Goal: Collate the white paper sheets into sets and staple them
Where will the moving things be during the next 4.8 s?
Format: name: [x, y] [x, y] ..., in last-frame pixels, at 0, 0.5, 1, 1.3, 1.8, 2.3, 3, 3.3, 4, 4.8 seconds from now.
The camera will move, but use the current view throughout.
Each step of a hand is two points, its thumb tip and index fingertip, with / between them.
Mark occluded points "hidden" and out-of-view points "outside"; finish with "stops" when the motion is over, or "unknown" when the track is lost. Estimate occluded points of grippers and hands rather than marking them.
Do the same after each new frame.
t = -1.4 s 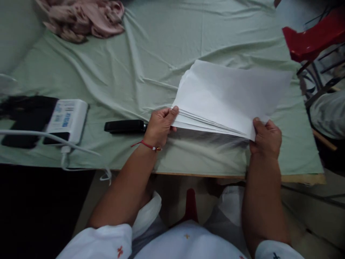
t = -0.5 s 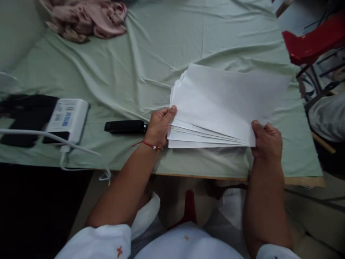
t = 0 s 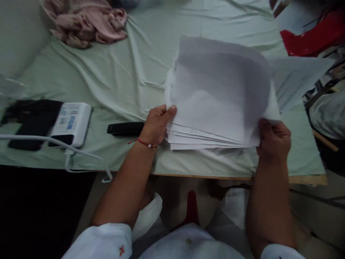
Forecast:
stack of white paper sheets: [224, 97] [236, 99] [232, 104] [228, 117] [237, 113] [225, 98] [235, 97] [237, 97] [226, 104] [228, 100]
left hand: [181, 104]/[174, 114] [181, 114]/[172, 113] [183, 115]/[177, 116] [187, 128]/[176, 113] unknown
right hand: [257, 118]/[260, 119] [253, 126]/[270, 116] [246, 130]/[261, 124] [242, 133]/[257, 130] [244, 126]/[255, 127] [244, 127]/[257, 122] [249, 125]/[260, 125] [250, 125]/[261, 121] [250, 120]/[256, 122] [242, 129]/[250, 124]

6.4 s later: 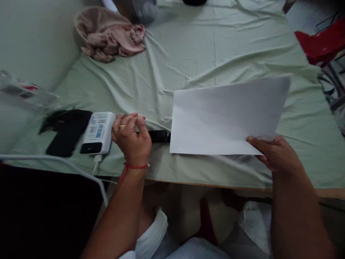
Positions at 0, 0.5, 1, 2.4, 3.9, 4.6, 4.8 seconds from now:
stack of white paper sheets: [227, 117] [216, 118] [210, 123] [233, 114] [248, 114] [247, 109] [256, 99]
black stapler: [155, 136] [162, 139] [164, 140] [140, 134] stops
left hand: [162, 112]/[162, 113] [155, 124]/[161, 118] [159, 126]/[161, 118] [202, 122]/[189, 129] [212, 133]/[191, 137] [188, 106]/[186, 123] [201, 115]/[191, 112]
right hand: [240, 139]/[255, 147] [230, 135]/[247, 145] [230, 134]/[237, 138] [260, 124]/[264, 127] [268, 126]/[280, 130] [271, 126]/[274, 130] [268, 130]/[274, 132]

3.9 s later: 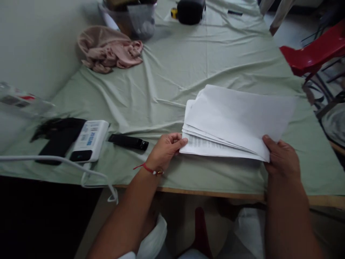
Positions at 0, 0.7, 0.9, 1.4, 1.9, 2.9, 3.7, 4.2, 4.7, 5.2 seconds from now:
stack of white paper sheets: [234, 122] [233, 118] [241, 108] [227, 155] [234, 114] [229, 130] [233, 117] [224, 121] [230, 123] [220, 131]
left hand: [199, 141]/[180, 145] [177, 115]/[177, 131] [188, 124]/[181, 121] [183, 129]/[180, 114] [192, 126]/[184, 127] [191, 137]/[180, 131] [201, 137]/[186, 140] [202, 152]/[187, 147] [204, 139]/[189, 153] [189, 150]/[174, 163]
right hand: [255, 133]/[267, 137] [257, 134]/[262, 137] [255, 138]/[262, 140] [254, 144]/[255, 138] [251, 135]/[262, 132] [240, 144]/[252, 138] [246, 134]/[254, 135] [243, 136]/[251, 139] [245, 136]/[251, 139] [240, 155]/[251, 160]

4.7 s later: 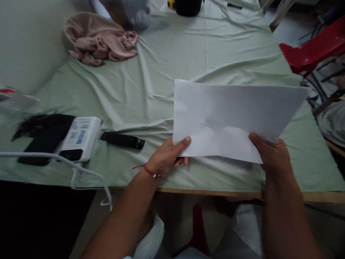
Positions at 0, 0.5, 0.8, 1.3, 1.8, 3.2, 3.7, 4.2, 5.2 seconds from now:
stack of white paper sheets: [229, 120] [220, 128] [212, 131] [216, 120] [194, 131] [209, 123] [225, 122] [229, 117] [229, 124]
black stapler: [123, 140] [123, 140] [123, 140] [123, 140] [140, 137] [123, 142] stops
left hand: [203, 137]/[187, 151] [188, 148]/[172, 162] [170, 155]/[161, 154] [137, 143]/[131, 144] [129, 128]/[137, 123] [141, 129]/[143, 118] [180, 133]/[174, 137] [192, 128]/[176, 138] [190, 125]/[184, 130]
right hand: [244, 133]/[250, 136] [239, 153]/[250, 158] [233, 154]/[250, 163] [227, 157]/[255, 160] [209, 154]/[225, 159] [226, 147]/[237, 146] [245, 146]/[256, 140] [251, 132]/[257, 134] [250, 138]/[258, 138]

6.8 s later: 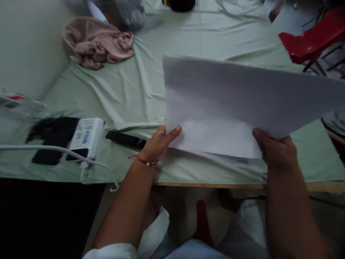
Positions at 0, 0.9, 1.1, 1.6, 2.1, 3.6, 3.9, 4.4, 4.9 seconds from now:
stack of white paper sheets: [232, 106] [211, 112] [214, 113] [221, 116] [217, 129] [194, 132] [194, 129] [203, 126] [224, 128]
black stapler: [126, 140] [126, 140] [126, 140] [126, 140] [126, 140] [136, 141] [137, 141] [124, 139] [124, 139]
left hand: [190, 125]/[180, 131] [191, 141]/[178, 139] [192, 142]/[179, 137] [191, 143]/[178, 141] [181, 143]/[166, 147] [129, 129]/[131, 120] [135, 130]/[132, 118] [131, 126]/[126, 115] [183, 132]/[178, 136]
right hand: [249, 130]/[260, 126] [239, 131]/[246, 140] [237, 136]/[249, 149] [237, 146]/[243, 150] [237, 146]/[246, 149] [205, 147]/[213, 152] [203, 145]/[214, 152] [218, 145]/[227, 144] [244, 145]/[254, 144]

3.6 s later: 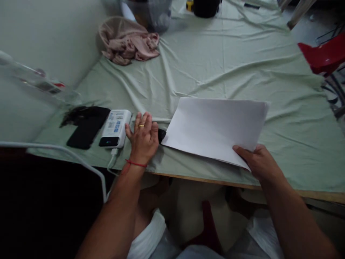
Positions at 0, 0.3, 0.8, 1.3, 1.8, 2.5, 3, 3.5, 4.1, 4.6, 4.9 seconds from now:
stack of white paper sheets: [217, 131] [216, 128] [226, 126] [250, 129] [251, 122] [260, 117] [259, 112] [257, 116] [249, 113] [248, 118] [249, 119]
left hand: [154, 123]/[154, 115] [158, 124]/[154, 113] [158, 120]/[154, 109] [212, 129]/[201, 134] [220, 128]/[199, 134] [216, 117]/[200, 130] [218, 117]/[202, 124] [212, 122]/[199, 113] [210, 122]/[200, 118] [211, 127]/[199, 124] [206, 126]/[197, 120]
right hand: [228, 146]/[234, 152] [226, 144]/[234, 152] [242, 145]/[249, 146] [269, 147]/[276, 148] [275, 133]/[277, 135] [280, 131]/[284, 136] [279, 130]/[282, 135] [271, 138]/[284, 133] [266, 135]/[276, 132] [262, 139]/[274, 135] [261, 138]/[272, 135]

